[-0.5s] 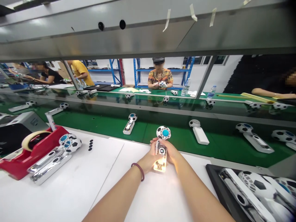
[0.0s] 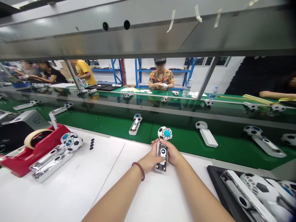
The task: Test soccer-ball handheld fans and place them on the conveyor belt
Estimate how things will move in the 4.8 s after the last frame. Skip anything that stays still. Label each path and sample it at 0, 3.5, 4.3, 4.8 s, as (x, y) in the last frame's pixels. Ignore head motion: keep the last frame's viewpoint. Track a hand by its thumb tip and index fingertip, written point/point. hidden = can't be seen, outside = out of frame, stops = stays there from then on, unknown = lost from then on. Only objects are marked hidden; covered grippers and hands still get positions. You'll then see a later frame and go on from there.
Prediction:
soccer-ball handheld fan: (163, 150) (268, 129) hidden outside
soccer-ball handheld fan: (136, 125) (154, 133) (163, 134) (165, 136)
left hand: (166, 160)/(160, 141) (150, 136)/(151, 134) (156, 136)/(156, 134) (157, 137)/(158, 135)
right hand: (160, 139)/(157, 142) outside/(259, 78) unknown

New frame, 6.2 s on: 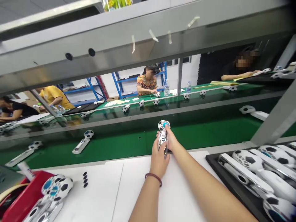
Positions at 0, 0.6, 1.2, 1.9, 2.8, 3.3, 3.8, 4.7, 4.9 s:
soccer-ball handheld fan: (163, 137) (164, 144) (166, 144) (165, 144) (179, 129) (181, 122) (182, 116) (201, 132) (201, 132)
left hand: (169, 156)/(168, 144) (168, 149)/(156, 139) (167, 149)/(156, 138) (168, 151)/(155, 139) (154, 145)/(151, 140) (159, 147)/(160, 146) (161, 148)/(161, 147) (154, 148)/(158, 146) (134, 141)/(131, 136)
right hand: (165, 125)/(159, 132) (159, 132)/(159, 131) (161, 132)/(160, 130) (160, 135)/(158, 133) (177, 125)/(172, 123) unknown

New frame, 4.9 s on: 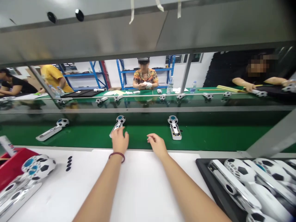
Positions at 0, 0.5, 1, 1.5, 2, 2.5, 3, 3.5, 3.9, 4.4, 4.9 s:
soccer-ball handheld fan: (118, 125) (130, 126) (151, 142) (147, 145) (146, 145) (147, 145) (147, 145) (149, 147) stops
left hand: (125, 133)/(124, 127) (131, 131)/(129, 134) (153, 151)/(149, 149) (153, 151)/(148, 142) (151, 152)/(148, 142) (152, 152)/(149, 142) (151, 154)/(149, 142) (153, 155)/(149, 143) (153, 153)/(148, 142) stops
right hand: (150, 138)/(147, 137) (148, 139)/(146, 136) (151, 135)/(152, 125) (149, 138)/(144, 129) (146, 139)/(149, 126) (146, 138)/(153, 125) (148, 136)/(146, 130) (145, 140)/(142, 138) stops

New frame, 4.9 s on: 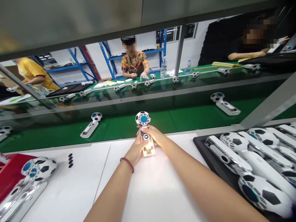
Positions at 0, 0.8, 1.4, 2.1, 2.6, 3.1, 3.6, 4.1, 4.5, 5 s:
soccer-ball handheld fan: (146, 134) (148, 139) (148, 135) (155, 121) (158, 114) (165, 102) stops
soccer-ball handheld fan: (91, 125) (91, 125) (91, 125) (109, 123) (119, 123) (138, 109) stops
left hand: (151, 138)/(147, 128) (152, 148)/(150, 137) (154, 144)/(151, 132) (110, 125)/(110, 123) (124, 123)/(122, 127) (149, 119)/(138, 110) (146, 118)/(140, 107) (150, 121)/(142, 105) (150, 121)/(142, 104) (152, 127)/(140, 101)
right hand: (141, 129)/(138, 127) (143, 132)/(142, 132) (141, 129)/(138, 129) unknown

